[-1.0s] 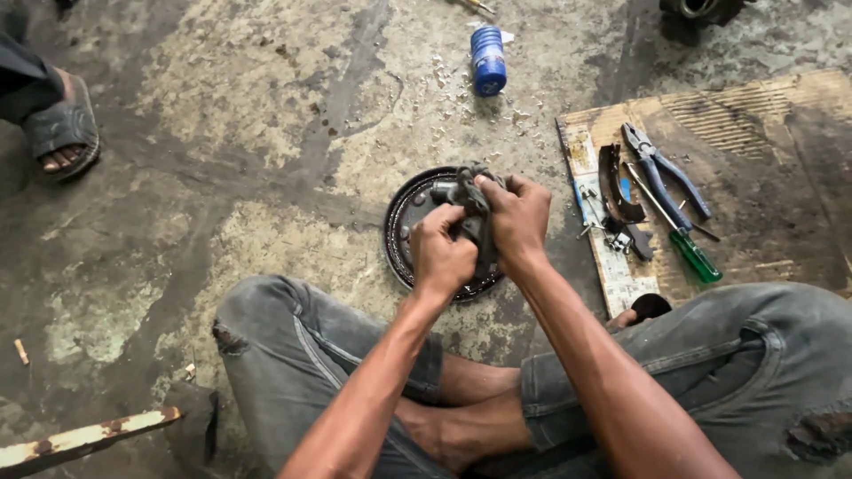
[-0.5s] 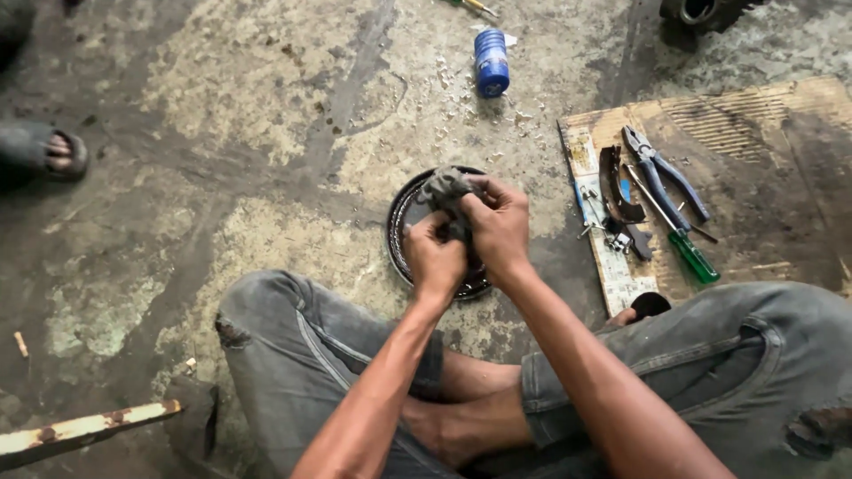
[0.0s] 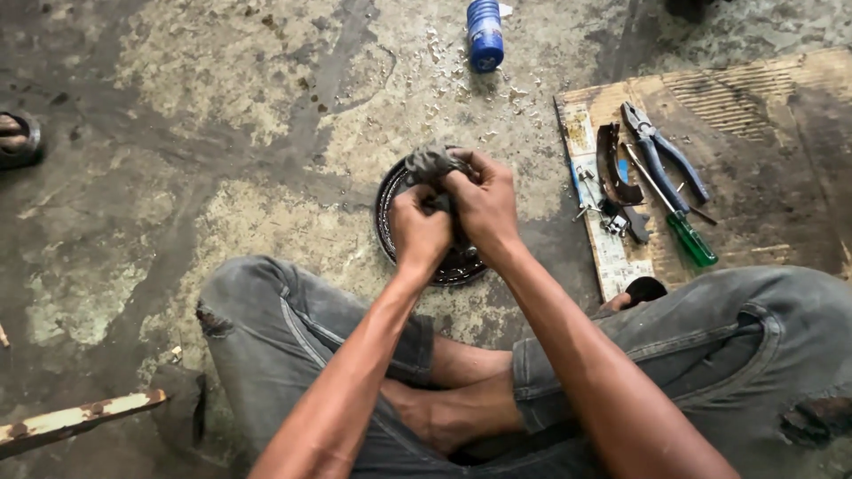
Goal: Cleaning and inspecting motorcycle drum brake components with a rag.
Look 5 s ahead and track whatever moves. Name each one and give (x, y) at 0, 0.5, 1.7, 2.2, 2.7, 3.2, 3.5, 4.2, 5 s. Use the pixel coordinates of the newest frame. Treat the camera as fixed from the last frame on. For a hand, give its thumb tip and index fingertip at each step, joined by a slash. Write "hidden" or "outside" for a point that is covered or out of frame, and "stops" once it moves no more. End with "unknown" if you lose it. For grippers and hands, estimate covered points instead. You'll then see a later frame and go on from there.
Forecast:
dark gray rag: (434, 170) (466, 183) (463, 193) (444, 188) (424, 212) (425, 248) (435, 239) (439, 253) (445, 270)
curved metal brake shoe: (441, 202) (428, 221) (417, 195) (406, 186) (396, 179) (389, 180) (403, 181) (401, 181) (408, 184)
left hand: (438, 209)/(445, 197) (421, 188)/(440, 172) (387, 150)/(435, 168) (371, 152)/(419, 176) (361, 140)/(400, 166) (350, 138)/(384, 152) (371, 146)/(406, 172) (364, 140)/(407, 170) (377, 143)/(414, 176)
right hand: (447, 175)/(438, 162) (478, 153)/(468, 144) (477, 138)/(467, 138) (459, 139)/(439, 160) (444, 222)/(427, 208) (424, 225)/(415, 203) (426, 207)/(421, 199) (449, 212)/(439, 215) (443, 228)/(428, 229)

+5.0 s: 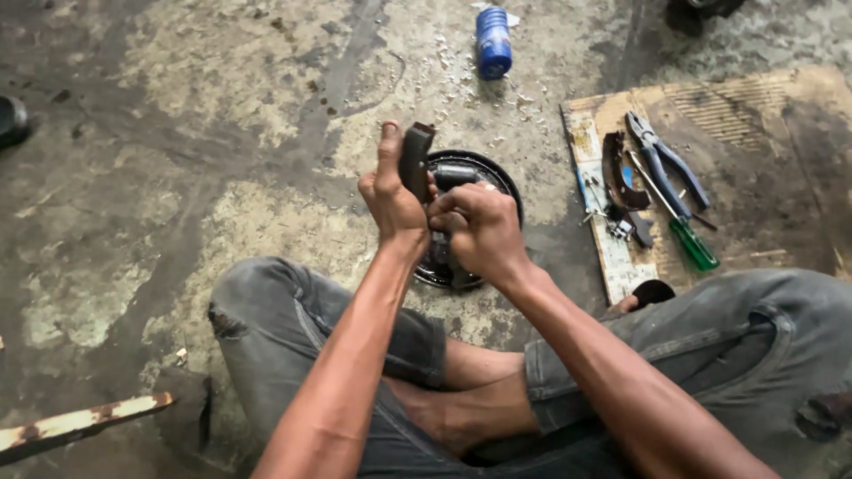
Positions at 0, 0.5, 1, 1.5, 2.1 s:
dark gray rag: (447, 255) (447, 251) (492, 204) (470, 233) (464, 222)
curved metal brake shoe: (415, 170) (415, 174) (411, 209) (440, 248) (441, 252)
left hand: (389, 129)/(421, 164) (393, 124)/(413, 160) (388, 134)/(430, 153) (428, 166)/(451, 204) (425, 176)/(458, 212)
right hand: (446, 215)/(432, 215) (451, 216)/(441, 216) (492, 184)/(481, 159) (447, 229)/(455, 205) (457, 208)/(471, 198)

